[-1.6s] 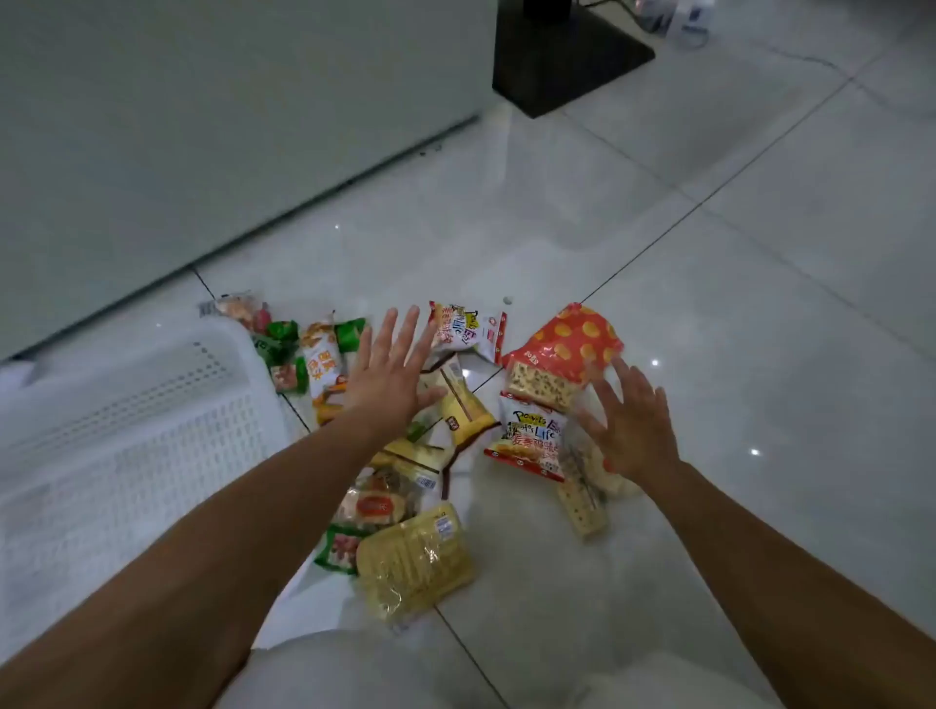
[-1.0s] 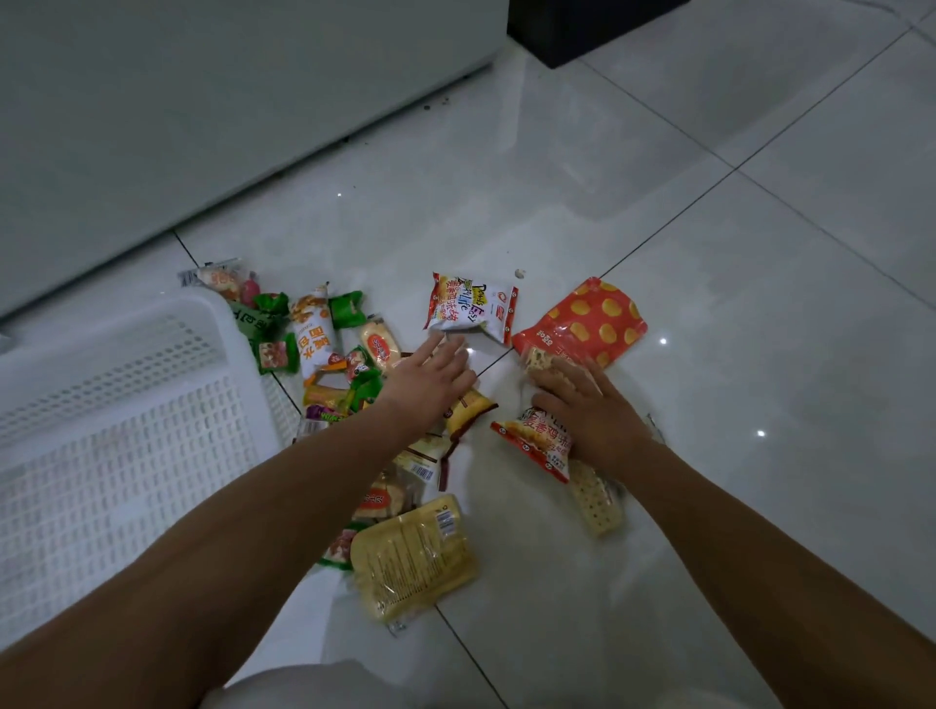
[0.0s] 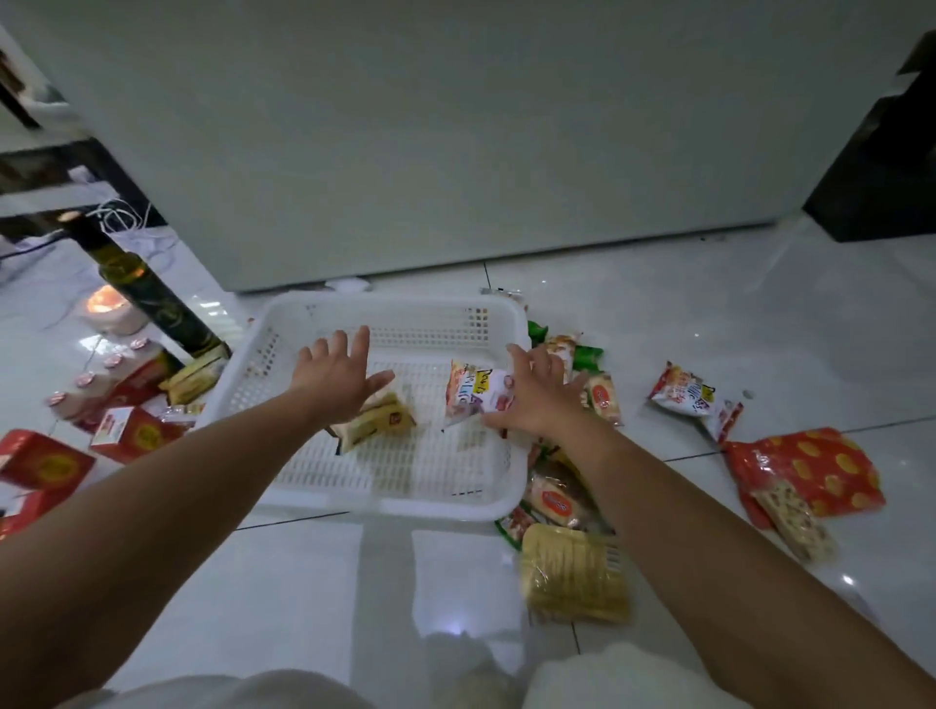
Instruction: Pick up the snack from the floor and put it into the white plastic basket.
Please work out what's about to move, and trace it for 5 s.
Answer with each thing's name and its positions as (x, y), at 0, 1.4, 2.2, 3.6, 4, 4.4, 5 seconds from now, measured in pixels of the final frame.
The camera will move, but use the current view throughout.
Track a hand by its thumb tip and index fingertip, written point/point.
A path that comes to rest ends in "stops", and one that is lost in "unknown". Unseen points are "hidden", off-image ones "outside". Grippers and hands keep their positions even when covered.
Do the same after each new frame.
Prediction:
yellow and brown snack pack: (373, 422) (350, 444) stops
white and red snack bag: (478, 392) (467, 422) stops
yellow and brown snack pack: hidden (635, 468) (323, 401) (327, 410) stops
seed-topped pastry bar: (794, 522) (770, 502) (521, 371) (527, 374) stops
yellow spouted pouch: (573, 575) (573, 575) (573, 575) (625, 485) (463, 375) (393, 414) (393, 414)
round rice cake in clear wrapper: (827, 627) (827, 627) hidden (837, 583) (619, 365) (427, 484) (427, 484)
left hand: (389, 368)/(360, 324) (611, 444)/(630, 429) (419, 346)/(364, 309) (648, 481)/(642, 439) (474, 357)/(448, 339) (417, 359)/(383, 339) (579, 526)/(607, 456)
right hand: (478, 415)/(508, 342) (775, 534)/(807, 521) (537, 377)/(566, 328) (815, 585)/(872, 606) (613, 375)/(650, 357) (597, 360)/(610, 363) (723, 601)/(779, 600)

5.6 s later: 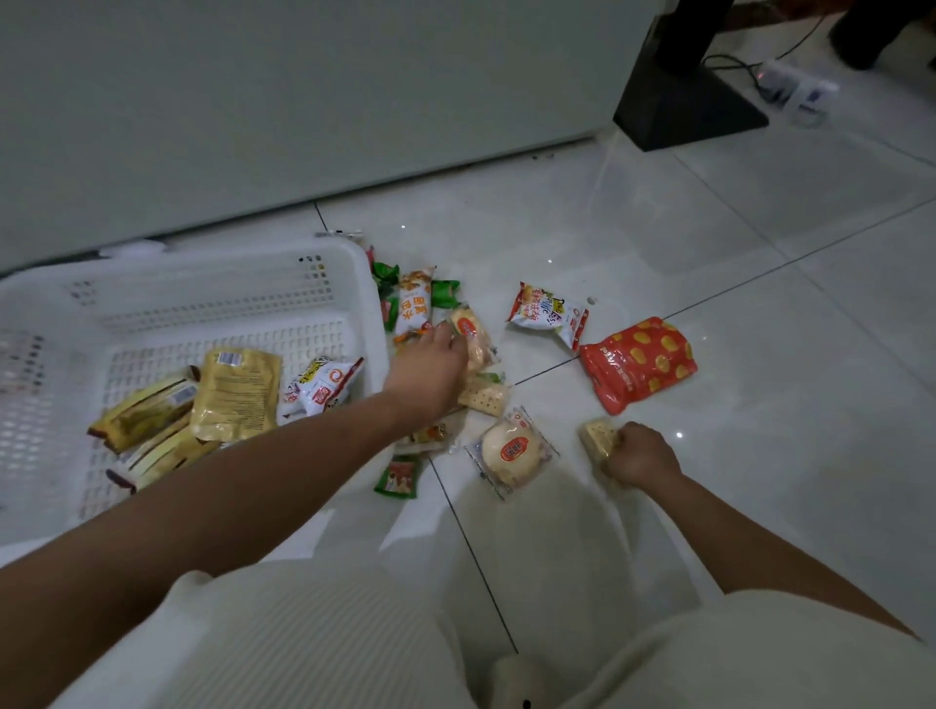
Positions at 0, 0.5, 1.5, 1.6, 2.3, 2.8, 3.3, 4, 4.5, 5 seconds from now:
seed-topped pastry bar: (483, 395) (483, 395) (465, 389) (465, 390) (512, 358) (408, 246) (290, 361) stops
pale pastry bar in clear wrapper: (601, 446) (355, 301) (273, 353) stops
oval rice cracker with red label: (429, 365) (373, 379) (263, 406) stops
small clear-wrapped snack: hidden hidden (411, 365) (413, 367) (427, 364) (232, 298) (201, 389) stops
left hand: (454, 370)/(456, 341) (223, 326)/(150, 307) (418, 379)/(427, 330) (417, 377)/(430, 330) (429, 353)/(437, 317) (225, 247)/(203, 285) (85, 205)/(3, 172) unknown
right hand: (603, 462)/(615, 447) (342, 302)/(380, 252) (472, 416)/(479, 367) (470, 411)/(480, 372) (509, 371)/(531, 358) (398, 261)/(435, 248) (374, 174)/(379, 118) unknown

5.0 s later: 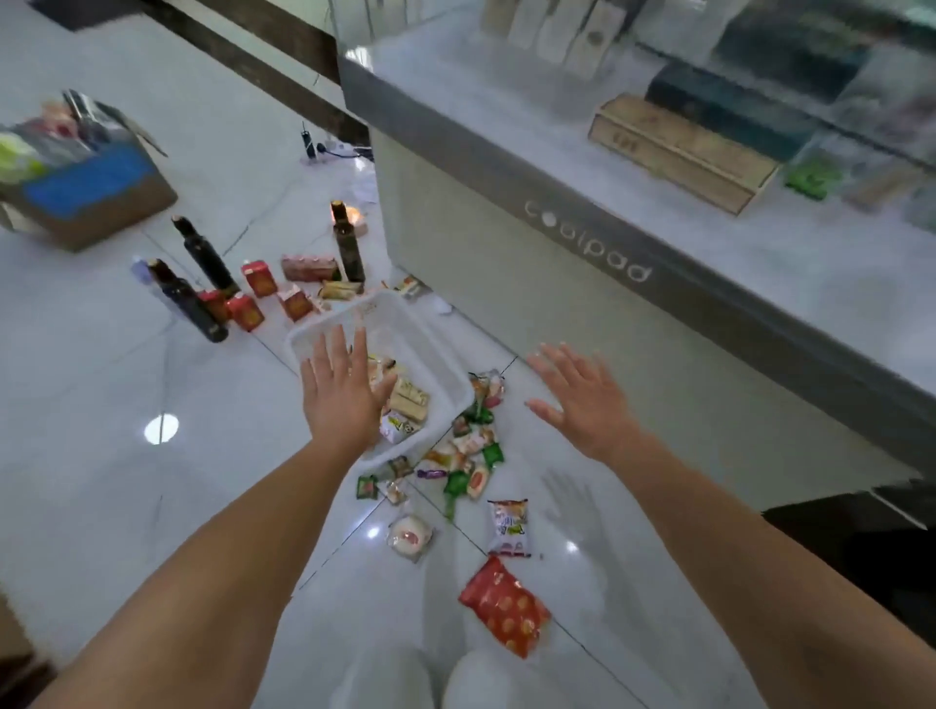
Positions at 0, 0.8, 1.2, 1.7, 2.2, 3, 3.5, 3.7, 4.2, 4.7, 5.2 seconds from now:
red bag with yellow biscuit print: (505, 605) (505, 605) (505, 605) (505, 605) (482, 579) (379, 431) (375, 421) stops
white and red snack bag: (509, 528) (509, 528) (509, 528) (527, 537) (531, 535) (459, 407) (422, 389) stops
left hand: (391, 370)/(356, 325) (447, 544)/(428, 502) (476, 564)/(458, 517) (475, 566)/(459, 511) (475, 575)/(484, 536) (381, 440)/(359, 440) (368, 477)/(333, 473) (379, 497)/(342, 489) (378, 506)/(342, 474) (387, 484)/(352, 465) (412, 542)/(412, 507)
right hand: (531, 395)/(531, 350) (497, 545)/(501, 506) (498, 548)/(499, 510) (516, 556)/(520, 517) (512, 536)/(543, 540) (433, 425)/(449, 418) (471, 438)/(486, 447) (490, 457)/(504, 466) (479, 435)/(492, 434) (475, 448)/(467, 422) (483, 458)/(486, 440)

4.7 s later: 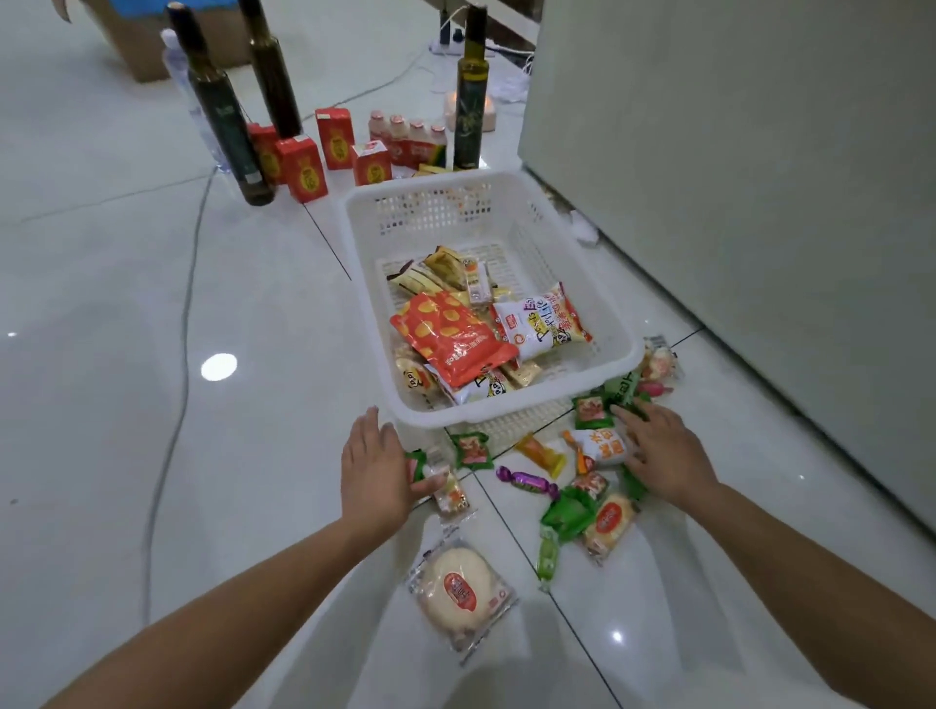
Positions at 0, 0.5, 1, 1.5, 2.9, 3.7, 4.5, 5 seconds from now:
round rice cake in clear wrapper: (459, 591) (465, 593) (506, 432) (450, 315) stops
white and orange snack pack: (600, 446) (611, 455) (688, 389) (518, 340) stops
oval rice cracker with red label: (608, 523) (608, 523) (608, 523) (608, 523) (589, 535) (556, 271) (448, 272) (448, 272)
small clear-wrapped cracker: (448, 491) (448, 491) (448, 491) (448, 491) (441, 491) (510, 232) (500, 277) (500, 277)
left hand: (444, 471)/(390, 416) (463, 604)/(478, 531) (514, 426)/(506, 402) (430, 308)/(376, 278) (438, 517)/(468, 487) (509, 256)/(504, 191) (444, 356)/(404, 309) (347, 409)/(320, 407)
right hand: (620, 455)/(614, 403) (628, 480)/(639, 447) (679, 399)/(718, 403) (575, 338)/(605, 292) (596, 556)/(619, 532) (560, 286)/(603, 240) (661, 405)/(684, 363) (623, 405)/(637, 365)

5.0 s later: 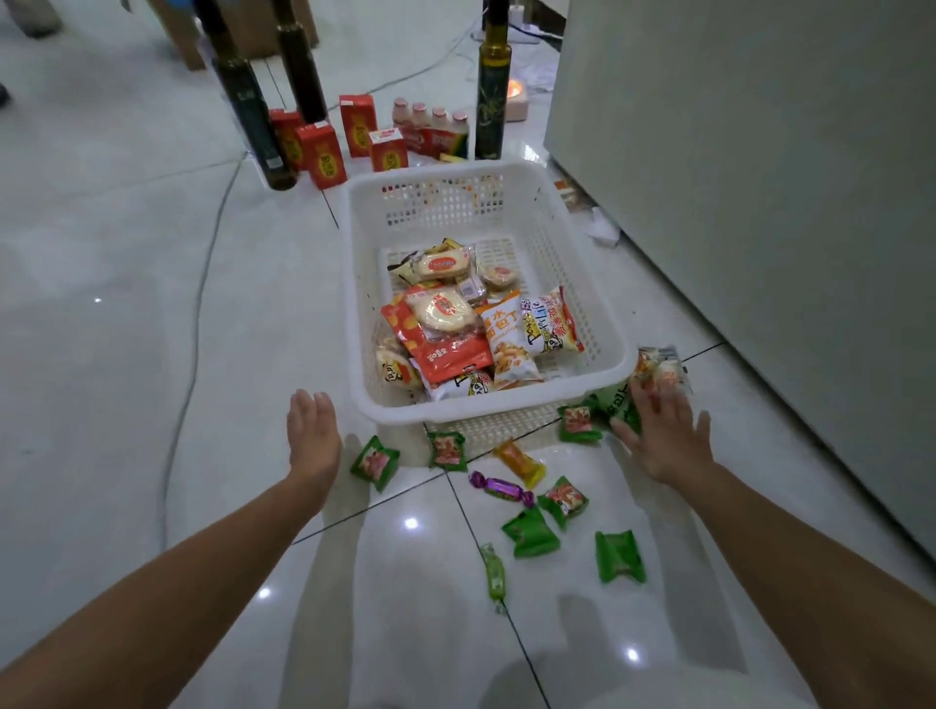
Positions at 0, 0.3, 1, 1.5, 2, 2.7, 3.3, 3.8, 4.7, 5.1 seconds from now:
green bean snack packet: (617, 401) (616, 400) (682, 388) (740, 459) (716, 476) (687, 488) (687, 488) (694, 489) (575, 164) (543, 206)
bunch of green, purple and orange candies: (505, 490) (505, 490) (497, 488) (506, 492) (520, 501) (546, 501) (549, 519) (563, 519) (462, 177) (486, 269)
left hand: (318, 395)/(299, 391) (346, 429)/(335, 427) (415, 420)/(398, 405) (482, 472)/(440, 434) (506, 625)/(526, 496) (533, 571)/(592, 511) (549, 559)/(570, 508) (515, 520)/(557, 491) (436, 172)/(459, 109) (443, 270)/(475, 216)
right hand: (611, 418)/(634, 377) (596, 394)/(620, 370) (668, 405)/(708, 384) (730, 481)/(770, 454) (711, 508)/(741, 465) (683, 520)/(710, 475) (684, 515)/(709, 474) (691, 521)/(713, 475) (567, 175)/(598, 124) (531, 210)/(561, 163)

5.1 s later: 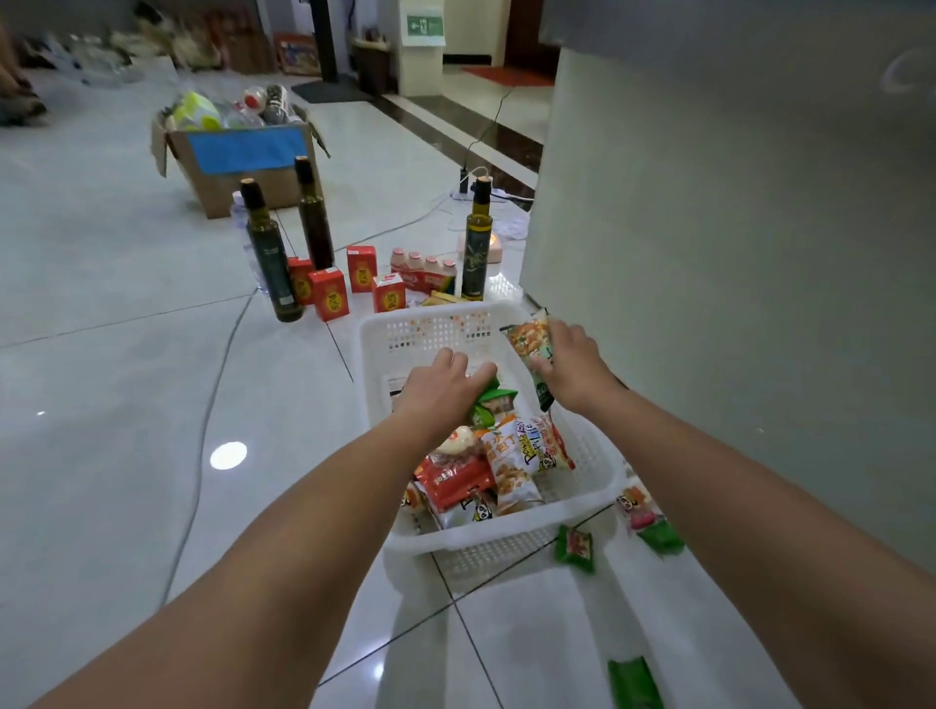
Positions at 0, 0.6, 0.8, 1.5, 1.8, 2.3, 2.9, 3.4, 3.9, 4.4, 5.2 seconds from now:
green bean snack packet: (532, 345) (551, 414) stops
bunch of green, purple and orange candies: (491, 402) (440, 461) stops
bunch of green and pink candies: (657, 534) (657, 534) (657, 534) (657, 534) (657, 534) (620, 606) (651, 575) (644, 595) (636, 583) (611, 582) (634, 598)
clear snack packet with barcode: (635, 498) (635, 498) (635, 498) (635, 498) (635, 498) (639, 477) (723, 505) (757, 556) (744, 525) (723, 516) (727, 518)
left hand: (455, 404)/(482, 359) (524, 454)/(529, 390) (566, 490)/(576, 422) (644, 629)/(674, 554) (631, 622)/(629, 531) (628, 682)/(641, 565) (662, 627)/(680, 520) (667, 627)/(650, 588) (651, 591)/(651, 557) (623, 601)/(619, 567) (628, 594)/(629, 569)
right hand: (530, 357)/(549, 319) (650, 397)/(677, 368) (684, 453)/(717, 419) (699, 498)/(701, 480) (655, 485)/(671, 464) (623, 492)/(660, 477) (719, 516)/(731, 512) (759, 568)/(768, 565) (745, 534)/(747, 528) (722, 523)/(723, 514) (727, 524)/(729, 518)

